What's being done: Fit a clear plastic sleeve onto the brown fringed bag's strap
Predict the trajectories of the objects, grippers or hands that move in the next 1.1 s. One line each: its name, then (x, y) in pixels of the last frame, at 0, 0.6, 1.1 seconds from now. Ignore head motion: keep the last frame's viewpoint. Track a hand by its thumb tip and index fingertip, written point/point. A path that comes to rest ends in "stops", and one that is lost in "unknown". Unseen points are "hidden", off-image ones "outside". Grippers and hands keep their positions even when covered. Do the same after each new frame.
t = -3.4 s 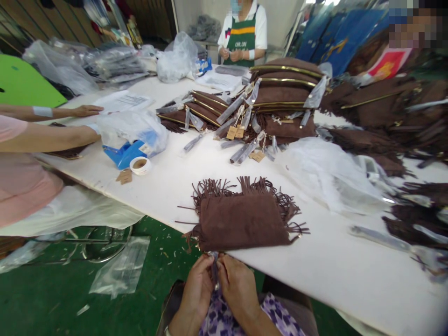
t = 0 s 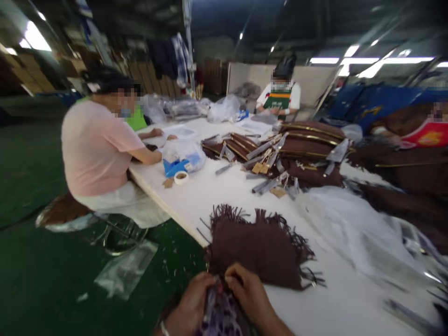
clear plastic sleeve: (211, 303) (208, 299) (212, 293)
right hand: (231, 279)/(227, 284) (221, 280)/(218, 288) (222, 279)/(220, 285)

